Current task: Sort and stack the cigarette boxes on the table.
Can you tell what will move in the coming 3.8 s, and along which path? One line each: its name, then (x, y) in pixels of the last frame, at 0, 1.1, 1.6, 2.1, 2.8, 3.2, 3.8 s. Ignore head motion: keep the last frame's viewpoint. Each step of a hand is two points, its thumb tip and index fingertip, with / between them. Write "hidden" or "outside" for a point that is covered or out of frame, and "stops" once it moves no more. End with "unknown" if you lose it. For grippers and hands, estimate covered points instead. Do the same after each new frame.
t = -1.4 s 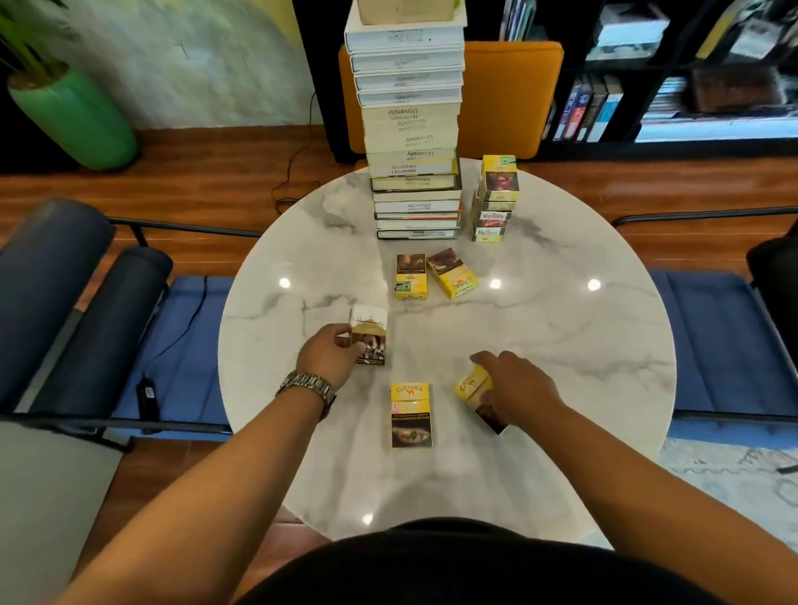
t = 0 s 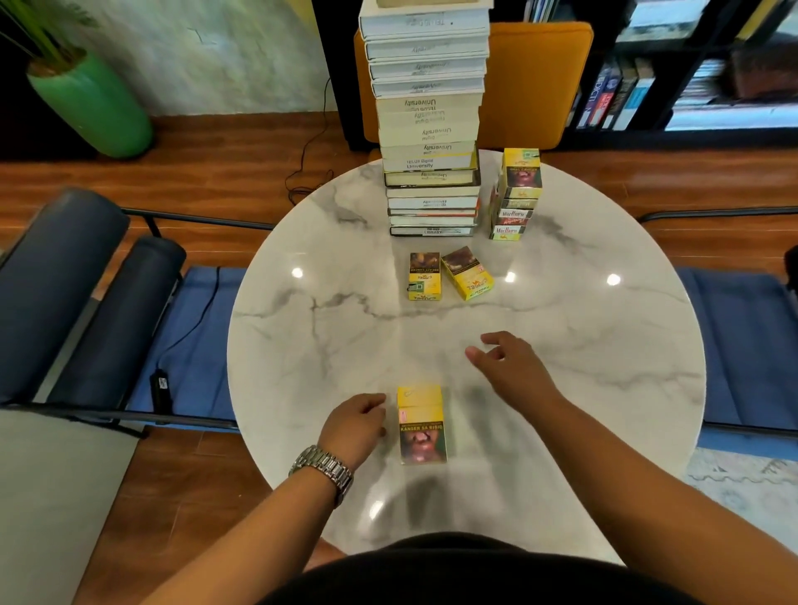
yellow cigarette box with green stamp: (424, 276) (416, 285) (402, 336) (419, 429) hidden hidden hidden
yellow Camel box with dark picture: (468, 273) (477, 287) (497, 318) (501, 347) (419, 415) (420, 415) (469, 377)
left hand: (380, 408)/(388, 399) (413, 311)/(397, 286) (386, 310)/(382, 292) (433, 374)/(430, 355) (395, 381)/(411, 384) (408, 392)/(446, 407) (456, 348)/(489, 374)
right hand: (468, 348)/(482, 337) (486, 308)/(500, 286) (519, 317)/(531, 302) (539, 333)/(534, 322) (425, 360)/(429, 352) (404, 398)/(398, 402) (462, 360)/(450, 367)

